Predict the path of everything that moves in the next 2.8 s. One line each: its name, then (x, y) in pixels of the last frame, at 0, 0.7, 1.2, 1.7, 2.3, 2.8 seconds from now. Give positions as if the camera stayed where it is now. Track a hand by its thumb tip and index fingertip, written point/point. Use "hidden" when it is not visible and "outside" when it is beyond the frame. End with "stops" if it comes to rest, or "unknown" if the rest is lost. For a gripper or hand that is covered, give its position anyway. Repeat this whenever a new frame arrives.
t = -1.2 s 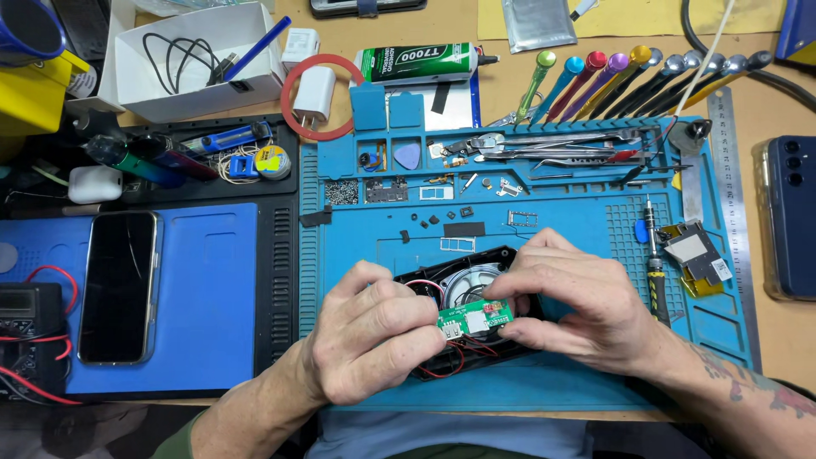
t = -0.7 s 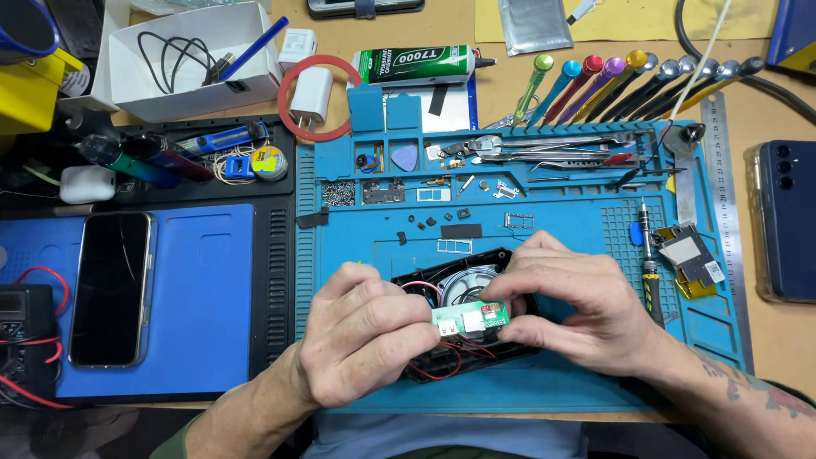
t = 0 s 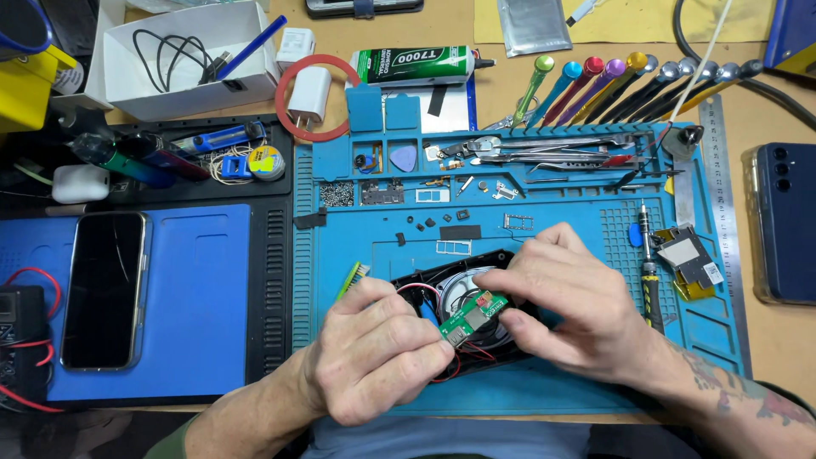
small green circuit board: (473, 317) (475, 320) (472, 313) (482, 310) (470, 92) outside
open black speaker housing: (464, 314) (464, 314) (464, 314) (485, 327) (482, 109) outside
left hand: (438, 352)/(440, 348) (435, 357)/(444, 351) (443, 346)/(447, 344) (475, 387)/(463, 287) (489, 200)/(445, 69) outside
right hand: (500, 315)/(480, 278) (509, 301)/(486, 284) (497, 294)/(482, 281) (521, 273)/(508, 272) (518, 263)/(525, 262) (525, 257)/(556, 271)

